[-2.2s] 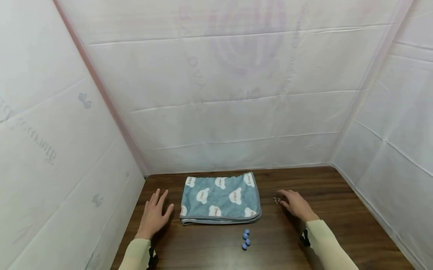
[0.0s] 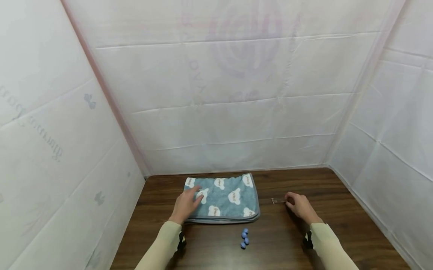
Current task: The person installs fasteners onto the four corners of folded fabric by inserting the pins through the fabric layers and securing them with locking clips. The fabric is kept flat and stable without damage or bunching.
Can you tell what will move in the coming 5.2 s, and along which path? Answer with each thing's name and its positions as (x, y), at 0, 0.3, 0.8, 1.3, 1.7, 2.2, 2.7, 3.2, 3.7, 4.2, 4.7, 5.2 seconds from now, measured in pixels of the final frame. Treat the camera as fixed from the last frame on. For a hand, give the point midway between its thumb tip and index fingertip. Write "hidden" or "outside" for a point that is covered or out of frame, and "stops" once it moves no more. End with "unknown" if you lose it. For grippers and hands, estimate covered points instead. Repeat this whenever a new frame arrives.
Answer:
small clear-headed pin: (284, 202) (284, 203) (285, 202) (285, 202) (283, 203) (281, 203) (282, 203) (281, 203) (281, 201) (274, 199) (262, 195) (252, 190)
left hand: (197, 193) (209, 198) (229, 198) (238, 208) (244, 217) (243, 218) (244, 219) (244, 216) (241, 202) (236, 199) (233, 196) (232, 196)
right hand: (282, 203) (282, 205) (282, 205) (283, 206) (281, 206) (279, 207) (280, 207) (280, 208) (278, 205) (272, 200) (258, 197) (247, 192)

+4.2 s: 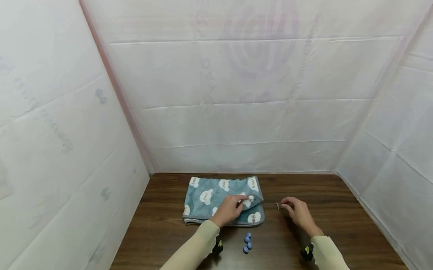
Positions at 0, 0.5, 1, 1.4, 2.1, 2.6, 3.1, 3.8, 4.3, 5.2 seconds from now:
small clear-headed pin: (279, 204) (267, 200) (257, 194) (253, 195) (248, 197) (247, 197) (248, 198) hidden hidden hidden
left hand: (241, 202) (238, 199) (237, 199) (237, 199) (237, 200) (237, 201) (238, 201) (238, 203) (245, 226) (247, 239)
right hand: (278, 205) (264, 201) (252, 195) (247, 193) (243, 195) (243, 197) stops

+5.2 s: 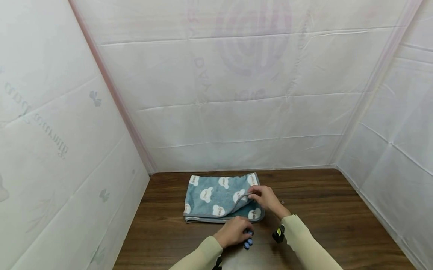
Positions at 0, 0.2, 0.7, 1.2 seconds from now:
round blue locking clip: (250, 232) (250, 233) (240, 212) (231, 192)
left hand: (248, 236) (248, 235) (237, 203) (228, 191)

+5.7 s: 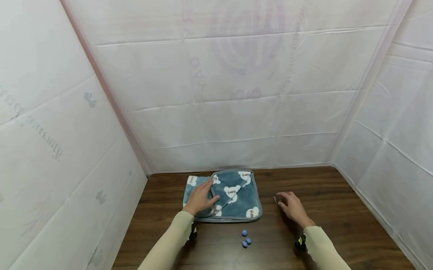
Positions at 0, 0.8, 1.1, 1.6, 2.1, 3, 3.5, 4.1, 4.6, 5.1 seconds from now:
left hand: (211, 189) (209, 193) (211, 193) (222, 199) (227, 205) (240, 209) (244, 217) (244, 217) (244, 207) (241, 202)
right hand: (273, 200) (273, 203) (273, 203) (274, 204) (275, 204) (281, 203) (283, 201) (282, 203) stops

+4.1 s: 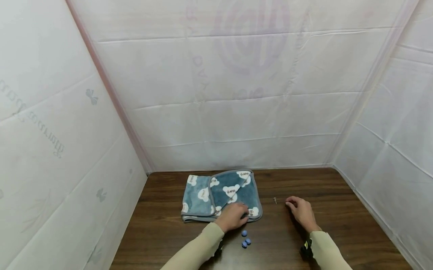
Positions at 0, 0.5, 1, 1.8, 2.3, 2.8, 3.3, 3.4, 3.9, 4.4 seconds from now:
small clear-headed pin: (286, 202) (285, 203) (284, 202) (260, 193) (253, 192) (250, 193) (249, 194) (248, 194) hidden hidden
left hand: (244, 217) (244, 207) (241, 202) (237, 197) (237, 196) (237, 197) (238, 197) (238, 197) (238, 198) (235, 195)
right hand: (282, 203) (282, 204) (280, 203) (257, 193) (247, 191) (244, 191) (242, 192) (242, 192) (241, 195) (240, 195)

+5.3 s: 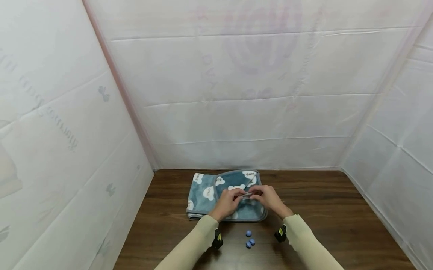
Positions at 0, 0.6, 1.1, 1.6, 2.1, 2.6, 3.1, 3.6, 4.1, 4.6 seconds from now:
round blue locking clip: (248, 233) (248, 233) (248, 233) (248, 233) (248, 233) (248, 233) (249, 233) (248, 232) (243, 211) (237, 191)
left hand: (240, 196) (239, 197) (238, 197) (237, 198) (236, 200) (247, 225) (248, 235) (246, 234) (239, 207) (234, 190)

